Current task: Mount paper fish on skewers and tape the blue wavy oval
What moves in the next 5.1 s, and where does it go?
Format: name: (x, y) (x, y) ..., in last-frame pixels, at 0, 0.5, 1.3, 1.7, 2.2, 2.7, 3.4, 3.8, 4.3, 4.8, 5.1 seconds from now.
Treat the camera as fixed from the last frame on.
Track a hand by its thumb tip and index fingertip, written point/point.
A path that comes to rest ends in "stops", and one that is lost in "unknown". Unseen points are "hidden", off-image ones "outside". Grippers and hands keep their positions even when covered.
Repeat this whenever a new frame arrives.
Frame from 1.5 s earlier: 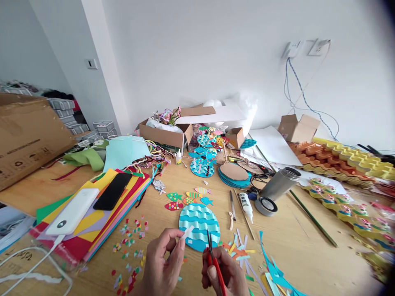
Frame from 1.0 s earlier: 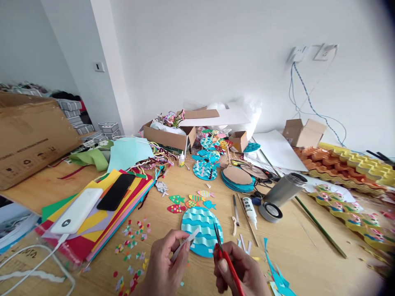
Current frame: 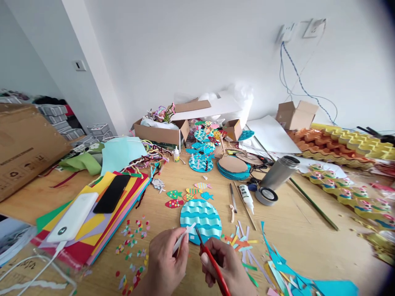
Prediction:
red-handled scissors: (209, 257) (210, 260) (212, 262) stops
left hand: (184, 238)/(187, 234) (186, 238)/(189, 234) (187, 241)/(191, 238) stops

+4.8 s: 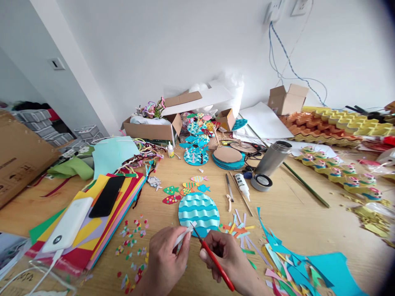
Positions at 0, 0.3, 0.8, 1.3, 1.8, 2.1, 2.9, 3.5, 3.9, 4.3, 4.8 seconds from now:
red-handled scissors: (211, 255) (210, 254) (210, 254) (210, 255) (205, 257) (205, 255) (198, 267) (199, 270) (232, 274) (233, 282) (234, 294)
thin roll of white tape: (181, 238) (181, 239) (181, 238) (181, 239) (173, 248) (180, 266) (179, 282) stops
small piece of white tape: hidden hidden hidden hidden hidden hidden hidden (174, 247) (176, 233) (189, 230) (196, 239)
left hand: (187, 235)/(190, 233) (187, 235)/(190, 233) (187, 235)/(190, 233) (187, 235)/(190, 233) (177, 253)/(181, 245) (192, 292)/(198, 284) (178, 245)/(177, 246) (177, 242)/(177, 242) (177, 231)/(176, 231) (181, 222)/(185, 227) (183, 229)/(192, 233)
right hand: (194, 255)/(207, 256) (193, 254)/(207, 256) (194, 253)/(208, 256) (194, 255)/(209, 258) (195, 256)/(209, 262) (200, 253)/(208, 260) (192, 266)/(196, 267) (195, 266)/(196, 268) (233, 279)/(233, 275) unknown

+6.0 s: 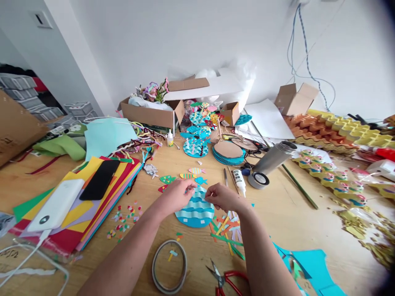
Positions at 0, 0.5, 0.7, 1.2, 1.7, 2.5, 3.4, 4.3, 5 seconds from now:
left hand: (194, 190)/(198, 188) (196, 186)/(200, 185) (195, 185)/(200, 185) (193, 184)/(199, 185) (195, 193)/(202, 192) (194, 197)/(201, 198) (193, 196)/(199, 198) (195, 199)/(200, 202) unknown

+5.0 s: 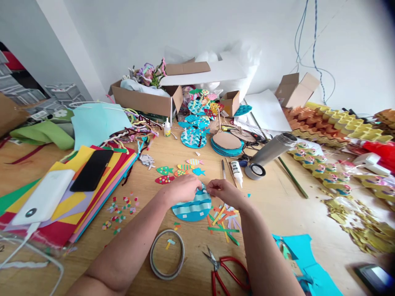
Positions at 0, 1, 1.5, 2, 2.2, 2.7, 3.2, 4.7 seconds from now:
right hand: (208, 190)/(208, 193) (204, 190)/(203, 193) (204, 189)/(203, 193) (204, 189)/(203, 193) (203, 189)/(203, 193) (205, 189)/(203, 192) (206, 190)/(206, 197) (205, 193)/(203, 176)

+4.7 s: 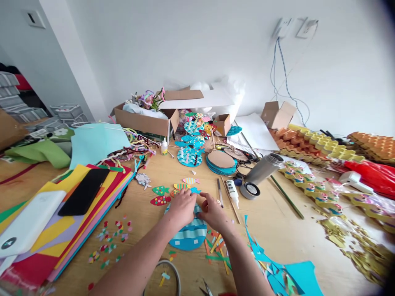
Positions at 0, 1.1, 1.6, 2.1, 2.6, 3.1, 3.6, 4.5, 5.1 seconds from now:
red-handled scissors: (211, 293) hidden hidden (305, 241) (286, 224) (267, 219) (254, 213) (228, 217) (229, 217)
thin roll of white tape: (162, 281) hidden hidden (221, 199) (221, 204) (213, 212) (200, 192) stops

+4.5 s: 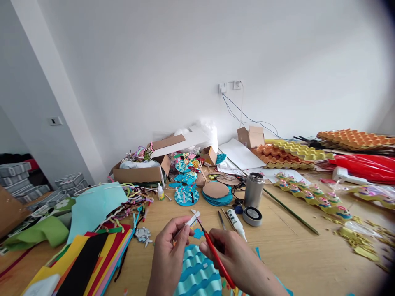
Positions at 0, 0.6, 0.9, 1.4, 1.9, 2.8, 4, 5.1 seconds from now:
red-handled scissors: (212, 247) (213, 247) (214, 248) (214, 255) (218, 268) (218, 270) hidden outside
thin roll of white tape: (186, 227) (187, 227) (188, 230) (191, 243) (185, 267) (183, 273) outside outside
small piece of white tape: hidden hidden hidden hidden hidden (188, 246) outside (190, 275)
left hand: (190, 225)/(191, 220) (193, 225)/(193, 221) (193, 227)/(190, 221) (184, 222)/(193, 223) (195, 235)/(192, 237) (190, 233)/(187, 239) outside (176, 272)/(179, 268)
right hand: (198, 245)/(216, 258) (197, 243)/(217, 257) (199, 243)/(217, 258) (199, 255)/(220, 266) (205, 275)/(226, 278) (207, 273)/(228, 280) unknown

